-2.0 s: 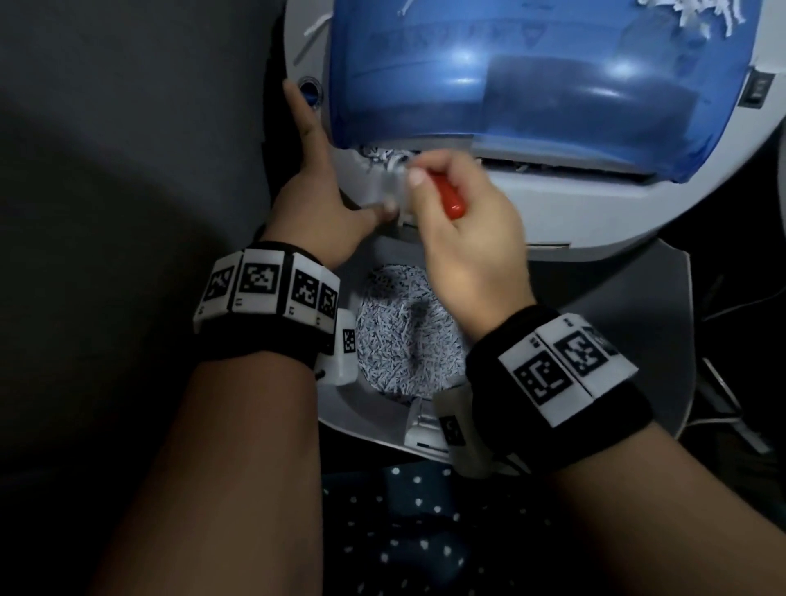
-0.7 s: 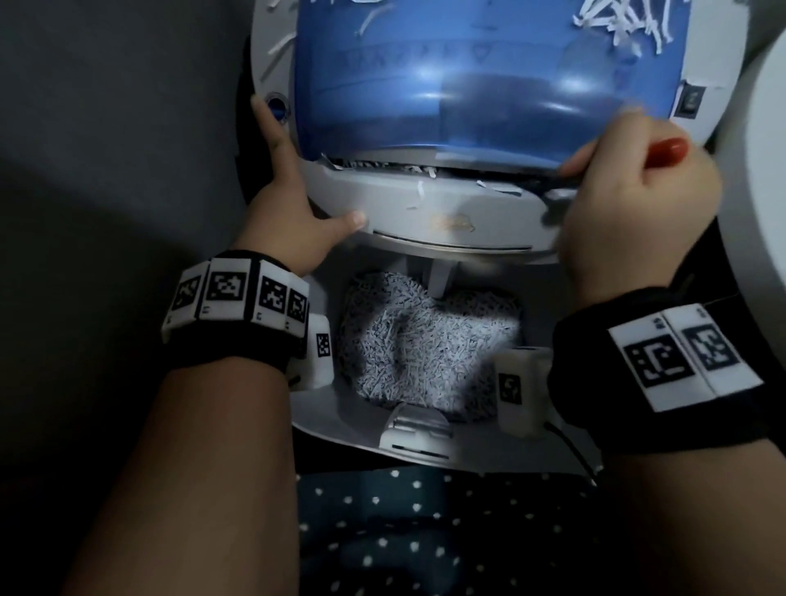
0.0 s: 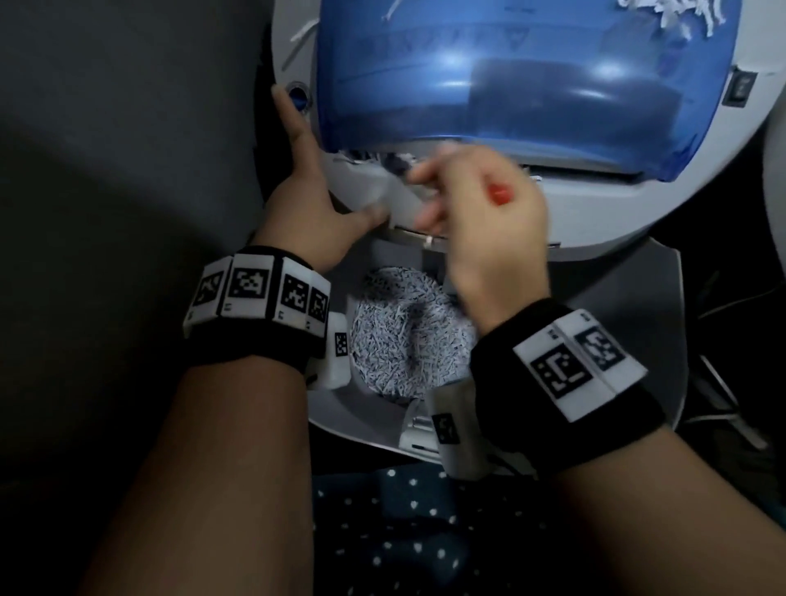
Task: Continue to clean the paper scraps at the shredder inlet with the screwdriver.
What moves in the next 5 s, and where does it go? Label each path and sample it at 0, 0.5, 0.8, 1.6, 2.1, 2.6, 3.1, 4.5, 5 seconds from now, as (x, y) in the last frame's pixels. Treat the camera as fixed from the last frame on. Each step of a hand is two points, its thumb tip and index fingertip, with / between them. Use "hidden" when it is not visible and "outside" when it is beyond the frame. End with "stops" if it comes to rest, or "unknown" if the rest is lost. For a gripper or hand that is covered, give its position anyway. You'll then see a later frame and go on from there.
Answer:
red-handled cleaning tool: (494, 192) (530, 177) (535, 180) (717, 146) (557, 191) (417, 200) (517, 174) (691, 149) (535, 186)
right hand: (444, 150)/(416, 175) (492, 129)/(458, 169) (495, 129)/(460, 172) (703, 86)/(610, 163) (522, 159)/(499, 167) (386, 173)/(376, 167) (472, 116)/(432, 159) (669, 85)/(586, 163) (496, 148)/(472, 164)

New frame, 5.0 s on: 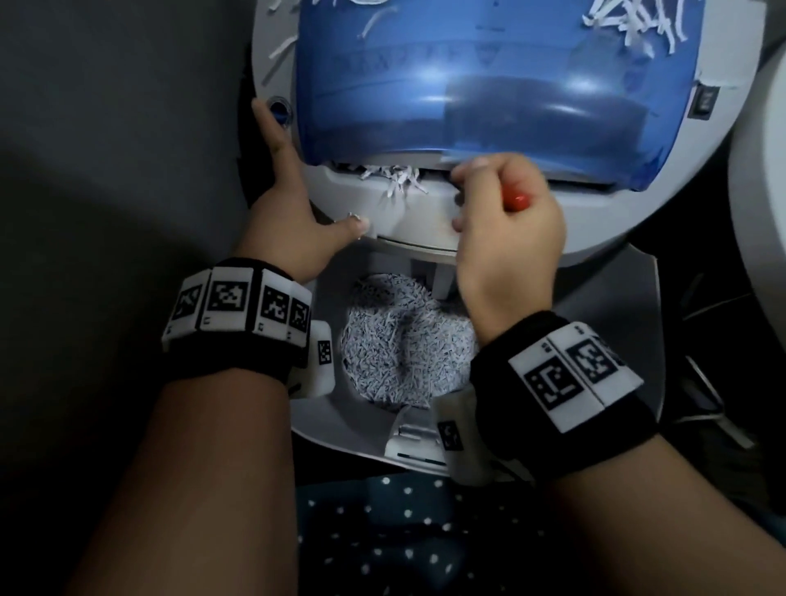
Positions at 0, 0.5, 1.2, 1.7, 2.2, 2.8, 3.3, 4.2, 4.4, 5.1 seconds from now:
red-handled cleaning tool: (510, 198) (404, 213) (408, 208) (490, 187) (425, 206) (483, 189) (504, 174) (440, 206) (518, 199) (445, 186)
left hand: (356, 215)/(249, 107) (360, 212)/(250, 104) (364, 212)/(248, 104) (361, 215)/(249, 103) (361, 208)/(249, 107) (356, 215)/(248, 106) (360, 214)/(251, 104) (364, 205)/(249, 103) (374, 215)/(252, 103) (334, 197)/(251, 105)
right hand: (471, 161)/(449, 177) (368, 188)/(356, 197) (373, 181)/(364, 197) (443, 140)/(416, 183) (381, 152)/(361, 190) (452, 149)/(436, 191) (528, 101)/(470, 177) (408, 178)/(392, 180) (480, 164)/(446, 180) (449, 144)/(416, 175)

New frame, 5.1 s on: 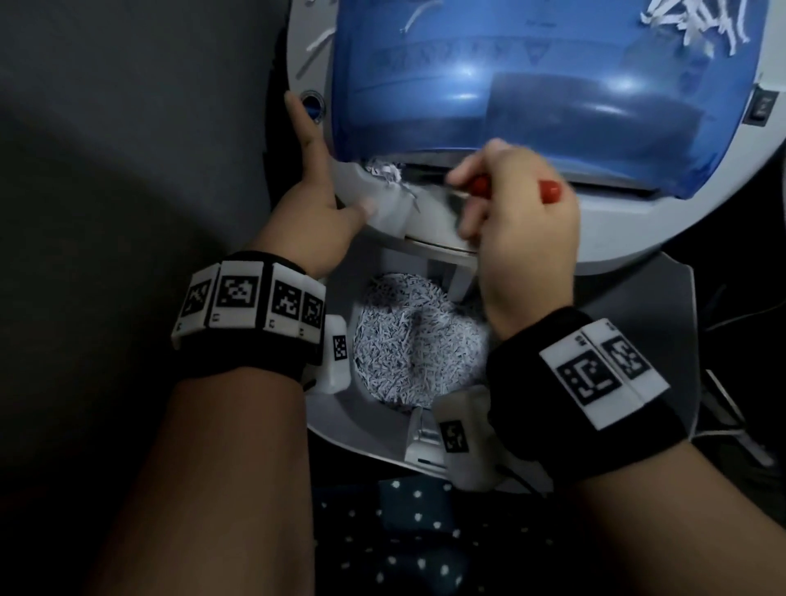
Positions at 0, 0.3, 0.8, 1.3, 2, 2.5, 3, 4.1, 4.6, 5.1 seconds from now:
red-handled cleaning tool: (484, 187) (456, 188) (474, 199) (485, 198) (463, 202) (488, 202) (636, 192) (552, 199) (518, 199) (450, 203)
left hand: (363, 195)/(284, 98) (369, 192)/(286, 97) (373, 188)/(286, 96) (371, 192)/(285, 92) (382, 191)/(282, 90) (373, 189)/(281, 91) (371, 187)/(283, 93) (380, 184)/(283, 92) (384, 182)/(282, 92) (391, 206)/(283, 94)
right hand: (490, 144)/(454, 175) (458, 148)/(424, 183) (438, 160)/(414, 183) (455, 173)/(428, 185) (430, 175)/(414, 169) (465, 179)/(442, 179) (629, 142)/(566, 190) (507, 158)/(471, 179) (487, 163)/(456, 178) (409, 160)/(390, 191)

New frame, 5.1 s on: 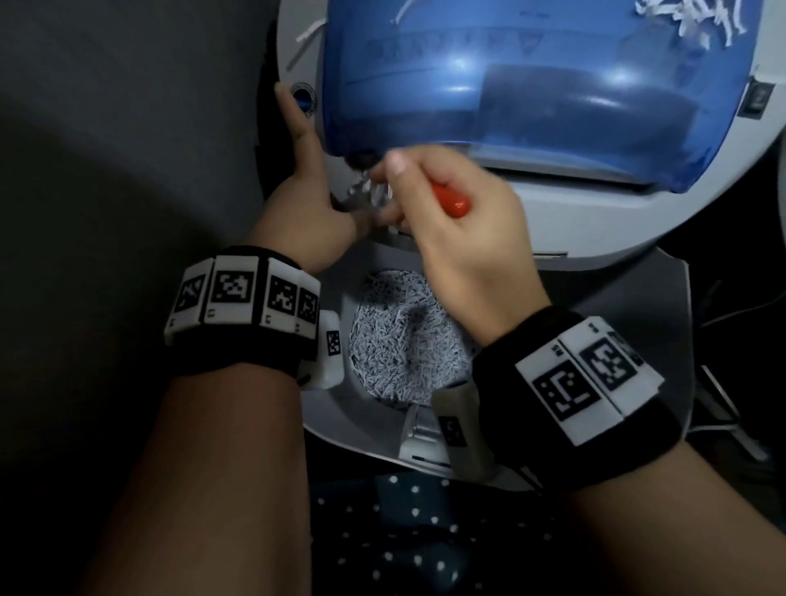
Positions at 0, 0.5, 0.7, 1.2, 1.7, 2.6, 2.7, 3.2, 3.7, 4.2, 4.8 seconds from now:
red-handled cleaning tool: (445, 198) (479, 195) (550, 174) (445, 172) (445, 196) (475, 191) (494, 188) (596, 177) (546, 215) (496, 211) (510, 206)
left hand: (385, 202)/(274, 87) (376, 195)/(269, 88) (382, 183)/(272, 85) (385, 182)/(273, 87) (385, 191)/(278, 89) (377, 184)/(274, 84) (374, 184)/(272, 85) (368, 184)/(270, 86) (363, 186)/(267, 89) (371, 183)/(272, 86) (372, 182)/(274, 87)
right hand: (403, 154)/(384, 186) (442, 146)/(421, 188) (508, 121)/(473, 160) (416, 164)/(398, 159) (424, 192)/(404, 187) (443, 167)/(425, 185) (467, 158)/(444, 177) (549, 119)/(502, 179) (537, 171)/(507, 189) (456, 177)/(429, 184) (482, 160)/(458, 190)

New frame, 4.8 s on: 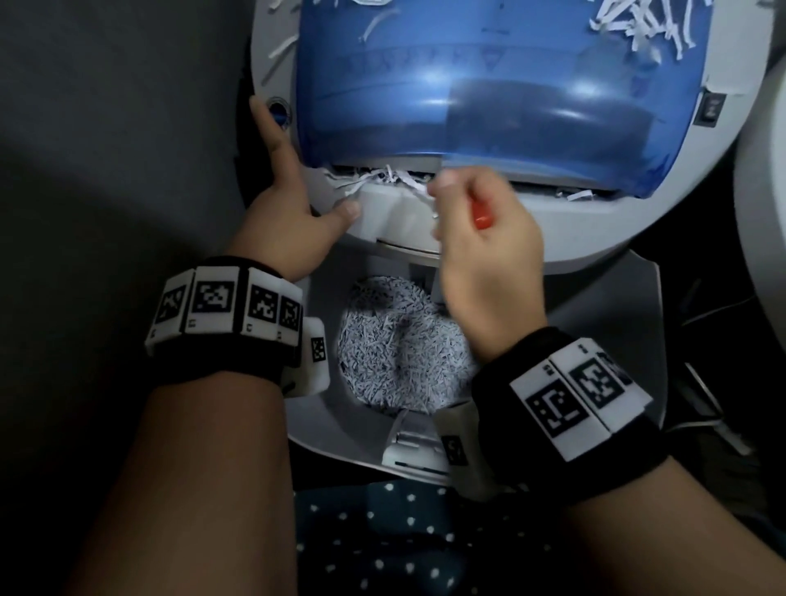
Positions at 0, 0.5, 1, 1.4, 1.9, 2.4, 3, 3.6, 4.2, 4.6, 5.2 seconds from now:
red-handled cleaning tool: (478, 213) (496, 205) (475, 210) (450, 211) (545, 191) (508, 214) (497, 208) (500, 210) (624, 183) (644, 186) (504, 220)
right hand: (449, 169)/(428, 198) (461, 159)/(446, 203) (446, 168)/(433, 202) (418, 180)/(406, 198) (508, 122)/(488, 203) (477, 169)/(479, 206) (458, 162)/(445, 205) (449, 165)/(425, 207) (588, 98)/(526, 192) (637, 133)/(613, 203) (464, 180)/(446, 193)

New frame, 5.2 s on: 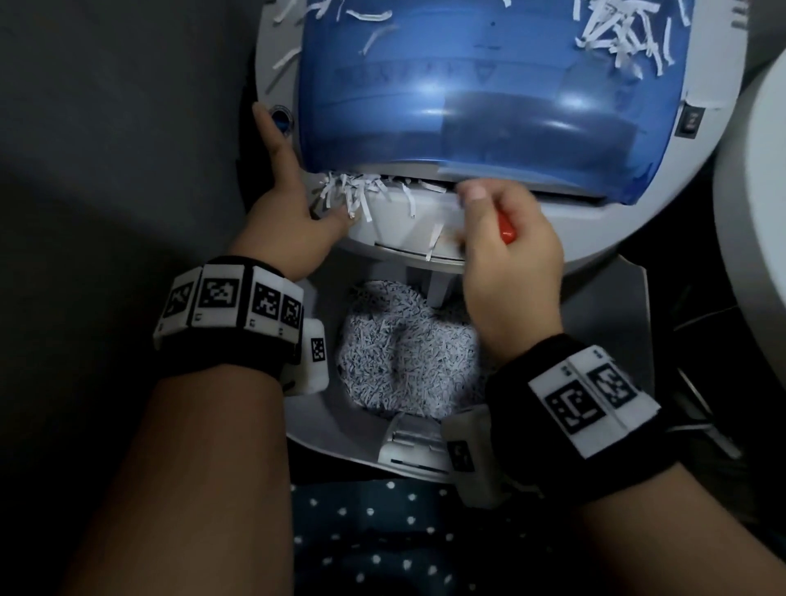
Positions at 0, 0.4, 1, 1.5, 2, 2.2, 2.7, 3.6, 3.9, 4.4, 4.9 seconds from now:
red-handled cleaning tool: (504, 226) (455, 226) (465, 217) (484, 196) (446, 202) (459, 197) (405, 213) (494, 180) (503, 181) (450, 212) (478, 195)
left hand: (340, 201)/(251, 105) (340, 200)/(250, 103) (355, 201)/(253, 104) (366, 225)/(252, 108) (354, 212)/(249, 110) stops
right hand: (466, 188)/(449, 200) (420, 192)/(398, 198) (427, 158)/(395, 208) (436, 143)/(400, 205) (391, 151)/(365, 191) (407, 147)/(383, 201) (365, 178)/(372, 207) (518, 115)/(473, 176) (521, 122)/(482, 173) (449, 146)/(430, 209) (433, 137)/(419, 193)

